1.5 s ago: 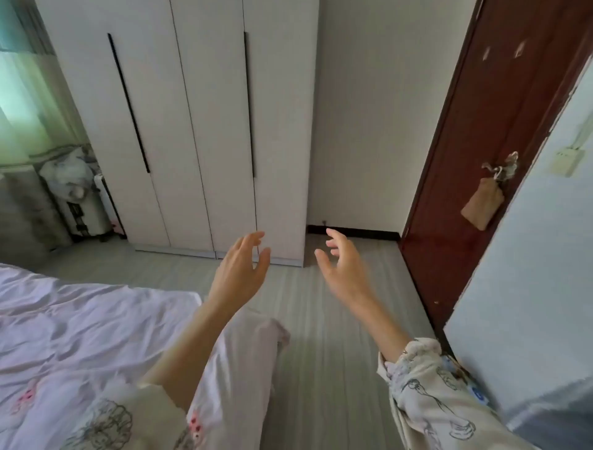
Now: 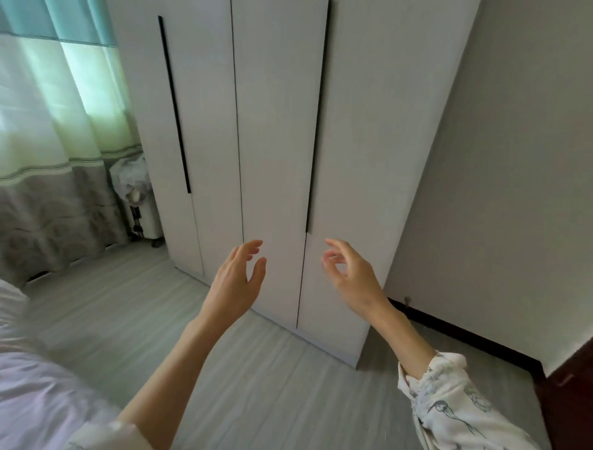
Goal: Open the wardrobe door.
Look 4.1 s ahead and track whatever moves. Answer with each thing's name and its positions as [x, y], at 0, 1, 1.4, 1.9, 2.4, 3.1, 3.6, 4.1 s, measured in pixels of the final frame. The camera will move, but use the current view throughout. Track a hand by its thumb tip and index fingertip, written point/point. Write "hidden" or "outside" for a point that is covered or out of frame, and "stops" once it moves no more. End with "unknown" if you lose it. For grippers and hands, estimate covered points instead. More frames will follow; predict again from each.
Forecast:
pale wardrobe door with long black handle: [153, 125] [153, 125] [153, 125] [153, 125] [153, 125] [170, 95] [165, 99] [149, 98]
left hand: [262, 258]/[261, 239] [177, 152]/[174, 145] [156, 138]/[156, 133] [146, 119]/[149, 117] [164, 93]/[166, 87] [162, 94]/[168, 86] [134, 92]/[141, 85] [90, 88]/[99, 84]
right hand: [321, 255]/[320, 238] [206, 144]/[203, 138] [183, 130]/[182, 125] [171, 117]/[172, 112] [178, 99]/[178, 85] [185, 105]/[182, 87] [144, 101]/[145, 94] [108, 103]/[101, 91]

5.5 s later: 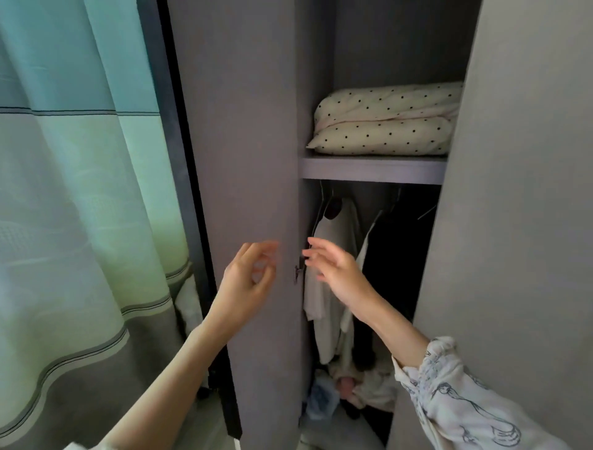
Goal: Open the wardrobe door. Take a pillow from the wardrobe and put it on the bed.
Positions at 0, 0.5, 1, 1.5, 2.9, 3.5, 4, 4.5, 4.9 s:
plain pale wardrobe door without handle: [514, 227] [514, 227] [561, 164] [562, 169] outside outside outside stops
left hand: [271, 261]/[281, 246] [423, 222]/[431, 211] [458, 195]/[470, 173] [454, 205]/[455, 175] outside outside [523, 243]/[538, 229] [427, 148]/[436, 134] [426, 107]/[428, 86]
right hand: [311, 255]/[304, 239] [466, 222]/[461, 207] [477, 232]/[476, 197] [473, 230]/[475, 197] outside outside [584, 238]/[570, 225] [481, 133]/[479, 122] [462, 99]/[464, 79]

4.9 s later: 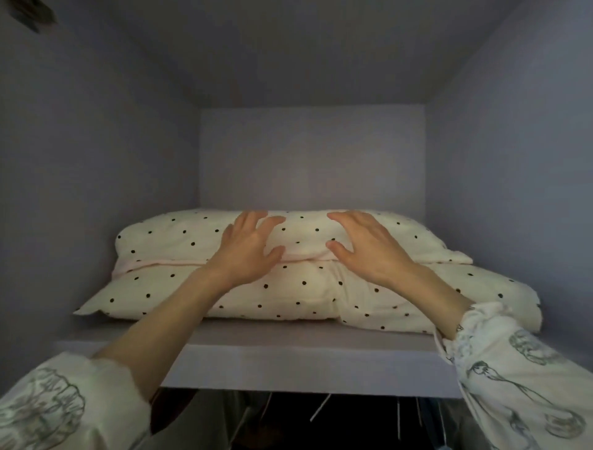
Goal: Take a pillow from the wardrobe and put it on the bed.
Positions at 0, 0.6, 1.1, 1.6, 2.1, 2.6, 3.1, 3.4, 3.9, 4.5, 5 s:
cream polka-dot pillow: [296, 236] [303, 221] [295, 224] [299, 193] [284, 230] [311, 285] [299, 298] [298, 298] [301, 310] [309, 315] [347, 410]
left hand: [281, 244]/[282, 214] [297, 234]/[293, 196] [282, 232]/[290, 200] [269, 203]/[288, 171] [257, 230]/[288, 188] [282, 365]/[314, 281] [300, 445]/[313, 349] [284, 323]/[292, 273] [304, 288]/[293, 249] [287, 295]/[280, 302] [316, 367]/[307, 367]
right hand: [328, 237]/[327, 209] [314, 220]/[315, 195] [318, 227]/[306, 204] [344, 196]/[326, 169] [378, 223]/[349, 188] [390, 375]/[360, 310] [335, 333]/[336, 280] [326, 325]/[331, 276] [332, 340]/[338, 293] [351, 362]/[354, 310] [373, 347]/[374, 301]

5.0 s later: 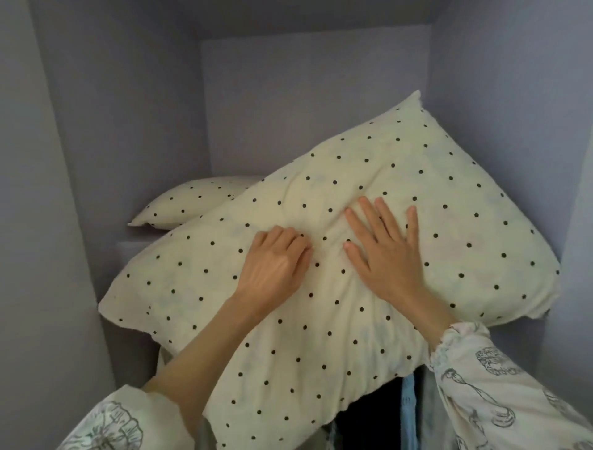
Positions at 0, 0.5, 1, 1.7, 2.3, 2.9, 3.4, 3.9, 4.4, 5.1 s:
cream polka-dot pillow: [324, 269] [331, 266] [325, 275] [328, 336] outside hidden hidden hidden hidden hidden
left hand: [306, 248]/[300, 249] [317, 222]/[302, 177] [310, 216]/[290, 173] [284, 280]/[247, 235] [257, 427]/[225, 347] unknown
right hand: [348, 238]/[352, 208] [357, 254]/[364, 221] [400, 290]/[459, 264] [405, 302]/[476, 264] outside/[539, 426] unknown

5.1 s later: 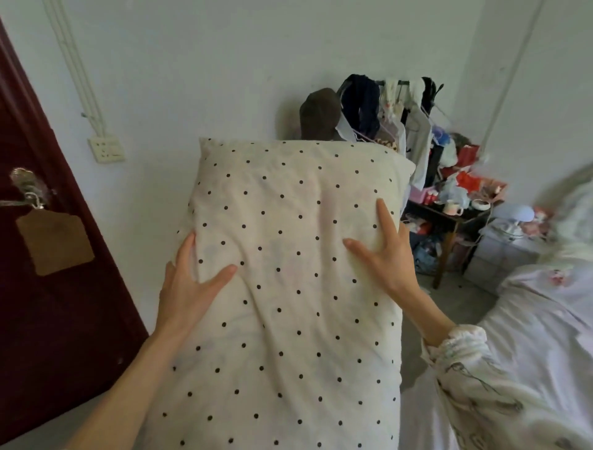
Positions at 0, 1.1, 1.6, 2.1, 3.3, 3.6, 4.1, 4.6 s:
cream polka-dot pillow: [287, 297] [432, 174] [480, 160] [534, 156] outside outside outside outside
left hand: [234, 263]/[193, 228] [414, 151]/[402, 131] [466, 141]/[455, 126] [525, 138]/[517, 126] outside outside outside outside
right hand: [346, 235]/[383, 193] [488, 155]/[533, 134] [531, 143]/[571, 127] [586, 143]/outside outside outside outside outside

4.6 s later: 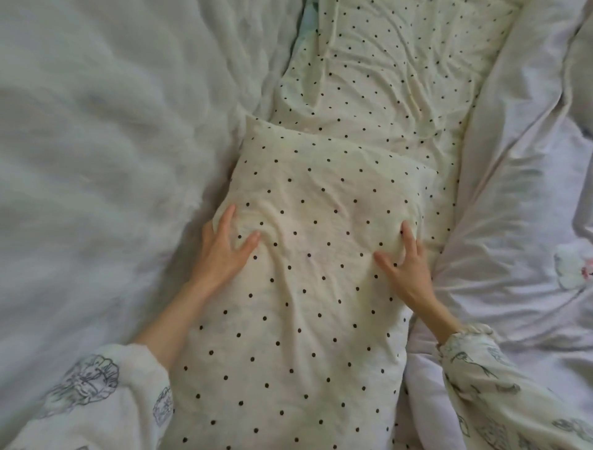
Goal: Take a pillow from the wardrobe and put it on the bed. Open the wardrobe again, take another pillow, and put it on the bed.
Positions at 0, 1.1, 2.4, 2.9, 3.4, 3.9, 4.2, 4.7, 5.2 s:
cream polka-dot pillow: [301, 283] [289, 259] [286, 263] [286, 263] [286, 263] [286, 263] hidden hidden hidden
left hand: [260, 233]/[231, 203] [209, 268]/[180, 242] [249, 279]/[242, 238] [288, 354]/[279, 313] [317, 355]/[311, 327] outside unknown
right hand: [373, 251]/[404, 219] [345, 304]/[374, 280] [334, 304]/[358, 269] [320, 374]/[328, 333] [370, 401]/[379, 370] outside unknown

